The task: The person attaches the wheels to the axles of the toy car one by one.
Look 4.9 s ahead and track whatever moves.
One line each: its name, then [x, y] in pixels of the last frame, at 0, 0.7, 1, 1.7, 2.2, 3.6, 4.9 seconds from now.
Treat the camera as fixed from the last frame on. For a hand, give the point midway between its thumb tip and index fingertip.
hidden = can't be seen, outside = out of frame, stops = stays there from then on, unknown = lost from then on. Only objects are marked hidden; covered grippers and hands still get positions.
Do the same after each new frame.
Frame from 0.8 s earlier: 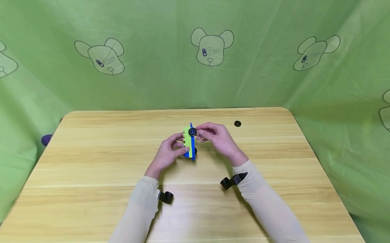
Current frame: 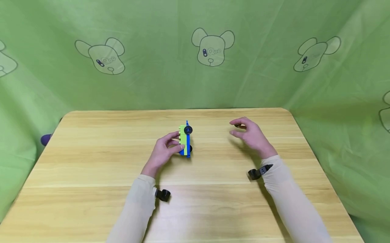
black toy wheel: [238, 125] [238, 125] [238, 125] [237, 124] [241, 125] [220, 141] [200, 149]
right hand: [239, 127] [246, 123] [246, 123] [245, 124] [248, 125] [229, 141] [208, 149]

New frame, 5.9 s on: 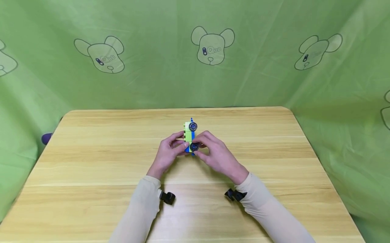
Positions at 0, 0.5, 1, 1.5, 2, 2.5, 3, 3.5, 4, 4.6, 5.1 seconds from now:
green and blue toy car: [190, 138] [189, 137] [188, 135] [188, 135] [188, 136] [188, 137] [189, 139] [192, 143] [192, 145] [192, 145] [195, 137]
black toy wheel: [194, 146] [193, 145] [193, 146] [192, 147] [192, 147] [190, 148] [189, 149] [188, 155] [184, 157] [182, 153] [184, 145]
black toy wheel: [193, 126] [193, 125] [192, 124] [191, 124] [192, 127] [192, 126] [195, 131] [201, 139] [202, 147] [202, 151] [204, 145]
right hand: [203, 148] [202, 143] [204, 143] [203, 144] [203, 146] [202, 147] [213, 137] [217, 130] [215, 138] [218, 142] [221, 137]

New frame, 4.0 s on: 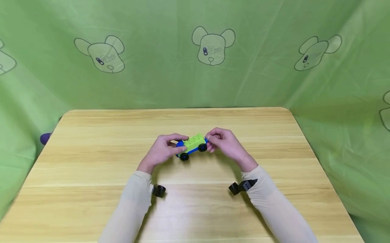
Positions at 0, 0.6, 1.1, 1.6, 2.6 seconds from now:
green and blue toy car: [193, 145] [192, 145] [195, 137] [193, 129] [192, 127]
black toy wheel: [184, 157] [183, 153] [184, 145] [183, 136] [183, 134]
black toy wheel: [202, 147] [202, 151] [204, 145] [202, 136] [200, 133]
left hand: [197, 143] [199, 141] [189, 137] [189, 128] [190, 125]
right hand: [216, 138] [218, 142] [221, 138] [217, 129] [213, 127]

